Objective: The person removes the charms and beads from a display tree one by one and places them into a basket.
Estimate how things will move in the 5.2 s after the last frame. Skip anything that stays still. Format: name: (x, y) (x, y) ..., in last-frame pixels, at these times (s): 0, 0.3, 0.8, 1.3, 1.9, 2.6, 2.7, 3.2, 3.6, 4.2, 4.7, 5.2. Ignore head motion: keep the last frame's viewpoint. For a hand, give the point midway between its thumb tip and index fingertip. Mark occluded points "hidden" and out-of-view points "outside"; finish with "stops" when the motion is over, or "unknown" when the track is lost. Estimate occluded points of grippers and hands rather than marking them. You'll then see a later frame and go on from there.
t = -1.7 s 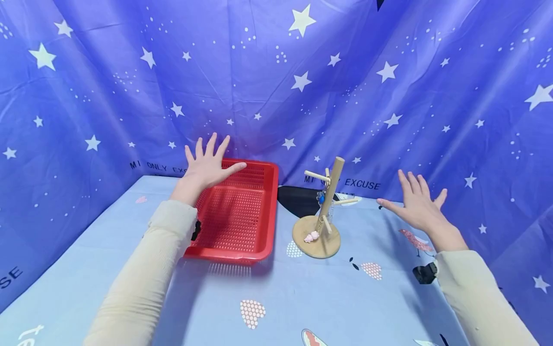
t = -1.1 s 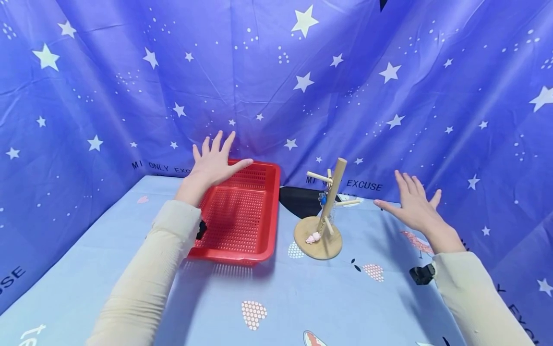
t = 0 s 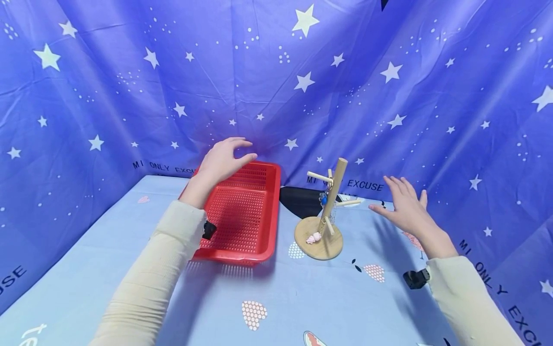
left hand: (256, 149) (259, 150) (265, 154) (270, 156) (272, 159) (280, 165) (282, 166) (295, 174) (310, 184) (326, 193) (331, 193) (335, 192)
right hand: (382, 190) (379, 191) (373, 192) (366, 195) (361, 199) stops

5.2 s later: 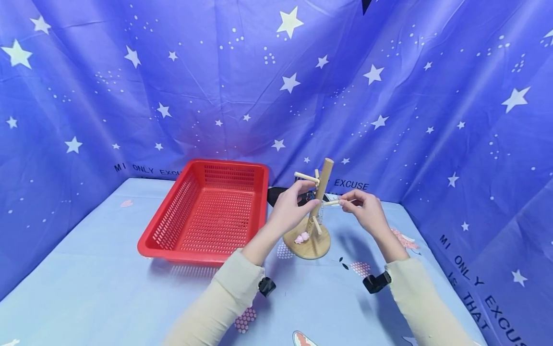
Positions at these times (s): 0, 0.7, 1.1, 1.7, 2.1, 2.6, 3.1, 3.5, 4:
blue charm keychain: (311, 196) (313, 194) (311, 200) (307, 200) (302, 199) (297, 198) (292, 196) (286, 194) (278, 190)
left hand: (321, 191) (323, 192) (319, 188) (313, 184) (309, 183) (304, 181) (299, 179) (293, 177) (284, 173)

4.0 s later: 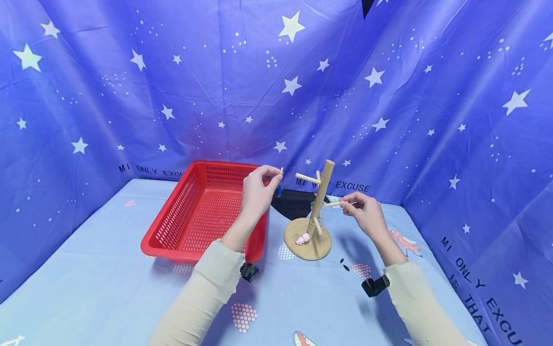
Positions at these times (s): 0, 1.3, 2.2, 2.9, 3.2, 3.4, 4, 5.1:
blue charm keychain: (279, 190) (260, 175) (251, 172) (246, 181) (246, 183) (245, 186) (243, 197) (248, 206)
left hand: (285, 174) (264, 159) (252, 158) (246, 168) (246, 172) (246, 173) (248, 185) (246, 195)

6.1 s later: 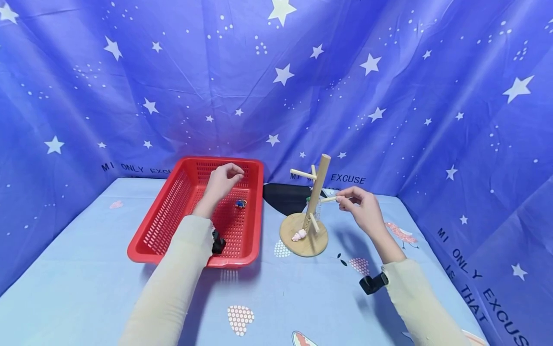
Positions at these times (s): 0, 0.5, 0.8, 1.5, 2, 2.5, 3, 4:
left hand: (245, 174) (252, 169) (259, 165) (270, 164) (282, 176) (294, 194) (305, 206) (316, 219)

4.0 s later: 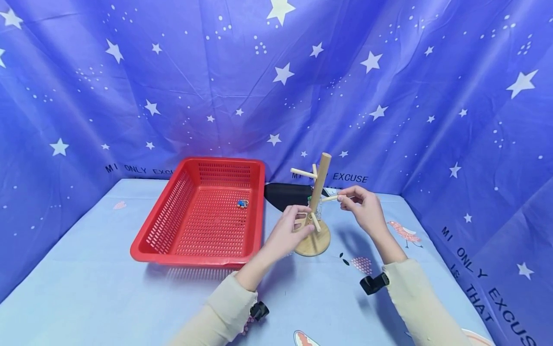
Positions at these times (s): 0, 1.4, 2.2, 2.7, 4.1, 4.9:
pink charm keychain: hidden hidden (307, 237) (307, 238) (309, 246) (309, 249)

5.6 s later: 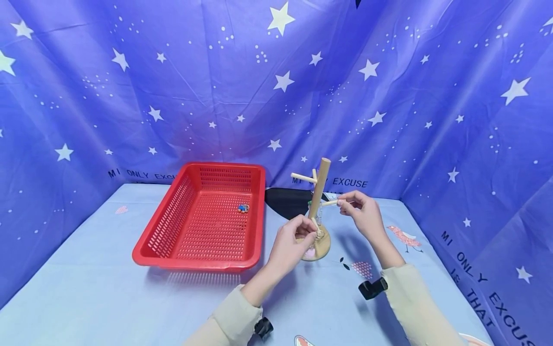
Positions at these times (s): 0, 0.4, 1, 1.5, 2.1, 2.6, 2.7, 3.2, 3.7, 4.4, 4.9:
pink charm keychain: (310, 252) (311, 252) (307, 246) (299, 237) (289, 226) (279, 214) (276, 211) (265, 203) (251, 193) (241, 188) (237, 187)
left hand: (320, 233) (322, 230) (317, 221) (308, 211) (296, 198) (284, 185) (282, 182) (267, 172) (253, 162) (241, 160) (236, 162)

